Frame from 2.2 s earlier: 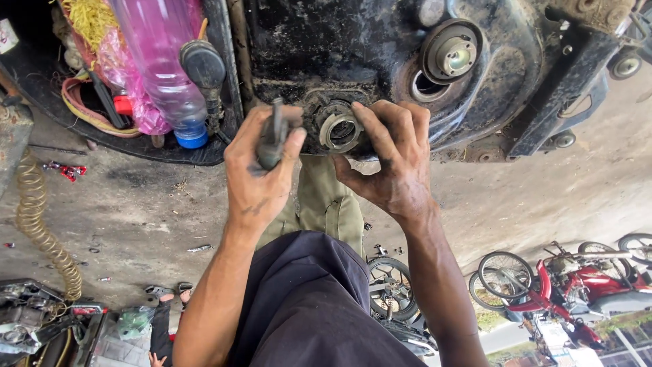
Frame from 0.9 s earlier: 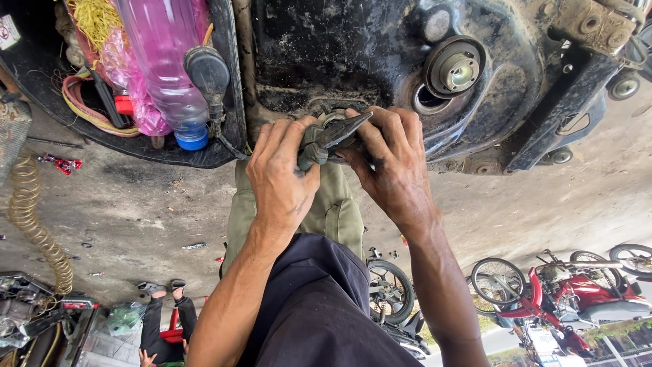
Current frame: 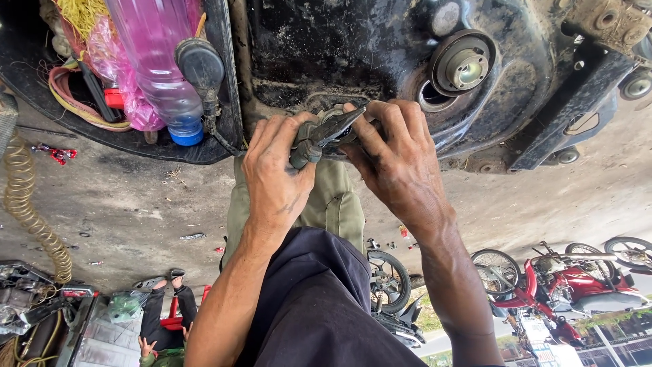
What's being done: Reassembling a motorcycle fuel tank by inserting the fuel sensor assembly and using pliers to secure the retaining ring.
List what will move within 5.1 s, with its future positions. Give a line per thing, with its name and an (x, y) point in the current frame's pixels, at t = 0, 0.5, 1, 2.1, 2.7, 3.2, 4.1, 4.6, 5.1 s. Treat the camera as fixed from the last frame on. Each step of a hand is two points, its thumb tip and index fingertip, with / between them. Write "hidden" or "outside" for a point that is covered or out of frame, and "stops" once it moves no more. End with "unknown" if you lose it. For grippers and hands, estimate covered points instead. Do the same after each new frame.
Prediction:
green-handled needle-nose pliers: (316, 136) (322, 130) (324, 142) (280, 185) (312, 162) (260, 192) (307, 211) (334, 186) (344, 168)
left hand: (316, 146)/(314, 120) (311, 156)/(311, 116) (310, 154)/(318, 118) (291, 208)/(272, 172) (312, 181)/(302, 152) (269, 223)/(243, 211) (309, 267)/(338, 254) (343, 234)/(354, 231) (350, 194)/(362, 207)
right hand: (347, 141)/(345, 109) (349, 135)/(351, 123) (345, 141)/(344, 117) (336, 140)/(341, 106) (340, 139)/(349, 106) (341, 143)/(358, 113) (358, 167)/(386, 129) (350, 181)/(328, 192) (356, 165)/(343, 189)

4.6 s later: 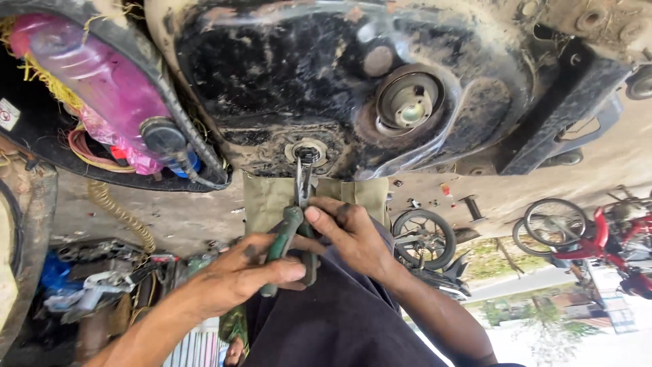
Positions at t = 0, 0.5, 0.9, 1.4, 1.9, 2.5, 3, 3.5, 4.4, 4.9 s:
green-handled needle-nose pliers: (298, 214) (302, 201) (295, 196) (296, 191) (298, 199) (299, 195) (291, 193) (281, 196) (283, 223) (467, 148)
metal retaining ring: (307, 153) (307, 153) (307, 153) (311, 147) (308, 147) (304, 145) (305, 146) (302, 147) (291, 140) (291, 140)
left hand: (302, 265)/(323, 251) (298, 236)/(324, 233) (288, 226)/(313, 229) (286, 218)/(310, 211) (309, 217)/(310, 249) (320, 217)/(298, 252) (301, 225)/(280, 234) (280, 226)/(270, 204) (312, 246)/(287, 221) (160, 190)/(64, 165)
right hand: (310, 212)/(298, 216) (313, 197)/(308, 215) (310, 194)/(299, 214) (304, 181)/(264, 187) (286, 192)/(279, 197) (298, 193)/(278, 201) (298, 186)/(274, 194) (273, 176)/(256, 198) (263, 187)/(232, 192) (416, 152)/(466, 142)

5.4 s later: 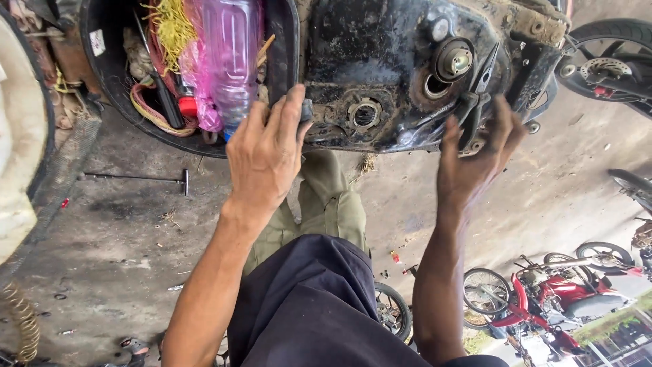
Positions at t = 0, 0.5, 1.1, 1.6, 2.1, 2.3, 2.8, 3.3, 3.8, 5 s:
black rubber sensor cap with wire: (301, 110) (321, 129) (329, 123) (333, 121) (340, 120) (343, 120) (345, 121) (352, 119) hidden hidden
left hand: (307, 120)/(306, 89) (332, 128)/(328, 115) (342, 124)/(348, 108) (348, 117)/(351, 106) (346, 121)/(357, 107) (352, 119)/(363, 105) (353, 118)/(365, 106) (358, 119)/(371, 106) (349, 117)/(356, 106) (364, 98)/(362, 101)
right hand: (449, 115)/(491, 94) (358, 123)/(365, 103) (366, 126)/(375, 104) (380, 122)/(388, 108) (385, 121)/(392, 107) (385, 120)/(393, 107) (385, 119)/(390, 106) (389, 115)/(389, 105) (385, 115)/(385, 104) (385, 107)/(378, 99)

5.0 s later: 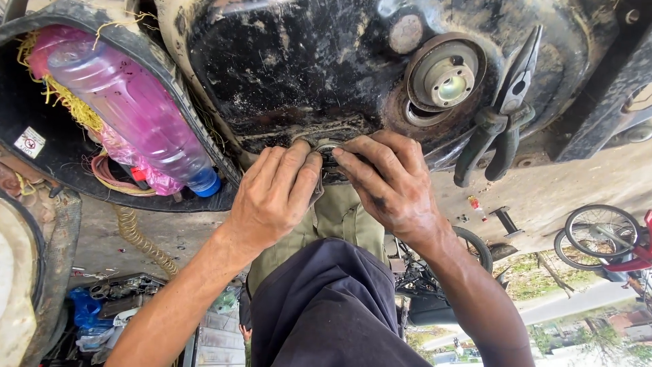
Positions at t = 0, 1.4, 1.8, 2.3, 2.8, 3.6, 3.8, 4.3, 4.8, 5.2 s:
black rubber sensor cap with wire: hidden (287, 183) (285, 182) (293, 175) (305, 192) (335, 181) (330, 176) (331, 164) (323, 167) (322, 167)
left hand: (313, 161)/(315, 160) (289, 168)/(295, 165) (289, 168)/(297, 164) (293, 165)/(300, 163) (323, 194)/(303, 166) (314, 181)/(315, 164) (317, 175)/(319, 165) (328, 152)/(329, 148) (311, 170)/(320, 157) (313, 160)/(323, 159)
right hand: (348, 162)/(336, 156) (332, 171)/(326, 163) (330, 172)/(324, 163) (324, 174)/(332, 163) (331, 180)/(336, 165) (353, 188)/(353, 175) (346, 181)/(348, 166) (338, 180)/(342, 154) (334, 169)/(343, 149) (333, 170)/(344, 160)

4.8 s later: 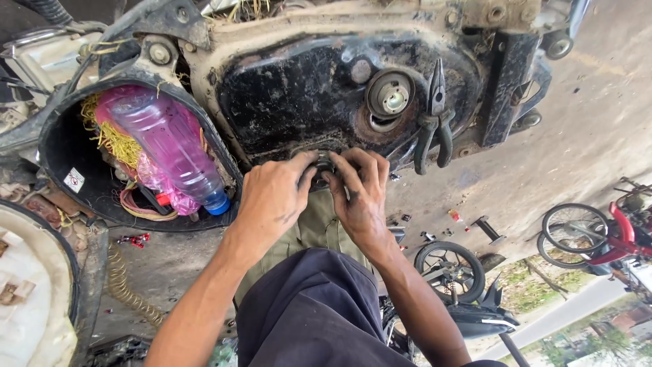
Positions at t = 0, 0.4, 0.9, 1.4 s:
left hand: (311, 174)/(316, 165) (312, 167)/(319, 166) (314, 158)/(316, 153) (322, 186)/(319, 166)

